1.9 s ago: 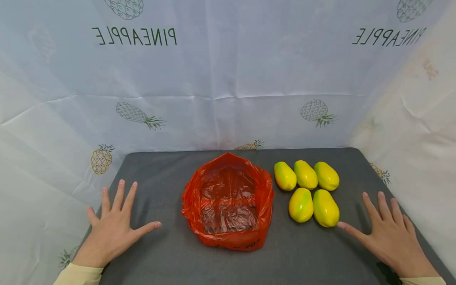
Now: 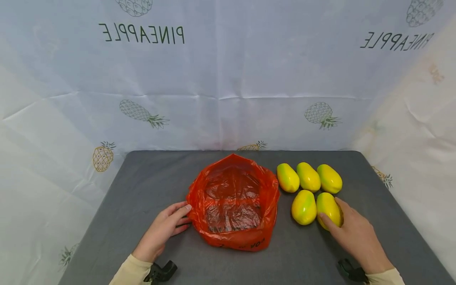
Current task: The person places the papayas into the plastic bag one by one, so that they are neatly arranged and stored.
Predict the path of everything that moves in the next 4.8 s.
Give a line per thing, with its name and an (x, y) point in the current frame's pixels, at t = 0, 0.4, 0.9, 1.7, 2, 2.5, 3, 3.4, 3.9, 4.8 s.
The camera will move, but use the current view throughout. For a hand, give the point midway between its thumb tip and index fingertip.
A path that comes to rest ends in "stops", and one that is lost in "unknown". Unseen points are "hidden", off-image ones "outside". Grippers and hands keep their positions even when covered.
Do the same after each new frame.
yellow-green papaya: (328, 210) (337, 206) (309, 178) (238, 173) (227, 177) (216, 181) (214, 182) (212, 182) (215, 185) (217, 185)
left hand: (189, 206) (190, 208) (191, 209) (191, 209) (191, 210) (190, 205) (195, 203) (193, 194) (195, 192) (197, 193)
right hand: (332, 207) (341, 202) (310, 177) (236, 174) (225, 179) (215, 185) (212, 185) (210, 187) (215, 182) (292, 187)

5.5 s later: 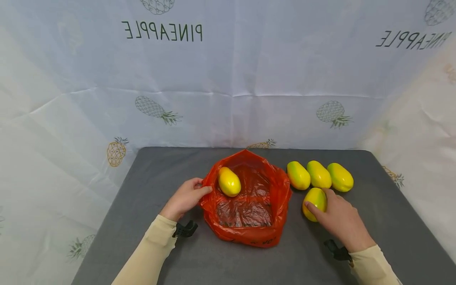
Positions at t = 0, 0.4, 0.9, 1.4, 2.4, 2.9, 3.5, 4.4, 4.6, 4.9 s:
yellow-green papaya: (314, 204) (314, 204) (313, 203) (307, 192) (259, 171) (244, 173) stops
right hand: (317, 199) (317, 199) (315, 199) (308, 188) (260, 168) (244, 170) (242, 169) stops

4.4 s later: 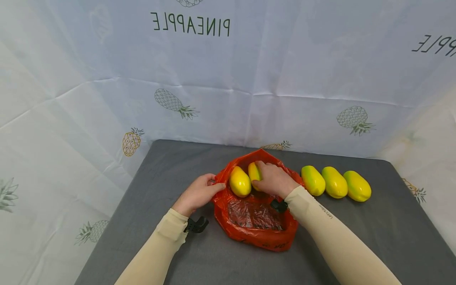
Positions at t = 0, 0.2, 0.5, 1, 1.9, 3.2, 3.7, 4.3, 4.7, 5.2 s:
yellow-green papaya: (357, 186) (357, 186) (357, 186) (357, 186) (357, 186) (359, 184) (359, 184) (365, 183) (367, 179) (359, 176)
left hand: (223, 186) (222, 186) (222, 186) (217, 196) (220, 200) stops
right hand: (254, 174) (254, 174) (256, 173) (286, 170) (365, 172) (366, 179) (366, 179) (374, 178) (375, 175) (365, 171)

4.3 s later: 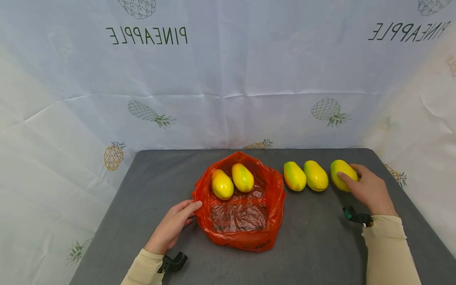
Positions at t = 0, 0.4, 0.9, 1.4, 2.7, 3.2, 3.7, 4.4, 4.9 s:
yellow-green papaya: (343, 175) (343, 171) (333, 169) (307, 171) (220, 206) (218, 211) (218, 212) (218, 214) (224, 216)
right hand: (352, 170) (351, 166) (339, 163) (308, 167) (219, 206) (215, 212) (215, 214) (216, 217) (226, 210)

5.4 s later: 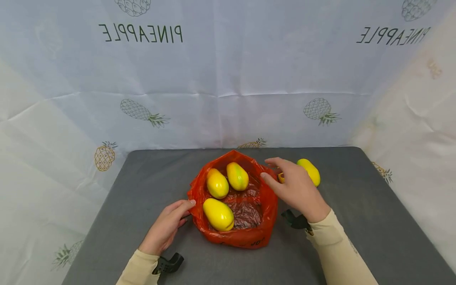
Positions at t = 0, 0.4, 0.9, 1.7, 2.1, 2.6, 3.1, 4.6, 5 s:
yellow-green papaya: (310, 172) (310, 172) (310, 172) (308, 173) (308, 173) (307, 173) (312, 172) (294, 165) (278, 171)
right hand: (264, 171) (300, 161) (313, 163) (311, 168) (311, 168) (311, 168) (317, 167) (295, 162) (279, 168)

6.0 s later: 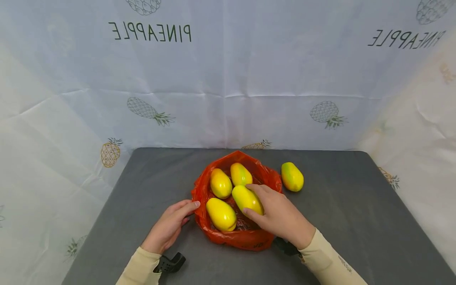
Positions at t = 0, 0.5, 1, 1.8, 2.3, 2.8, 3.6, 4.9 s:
yellow-green papaya: (247, 202) (245, 207) (245, 211) (246, 219) (250, 218) stops
right hand: (245, 199) (243, 208) (244, 213) (247, 222) (244, 211) (266, 170) (292, 167) (291, 170)

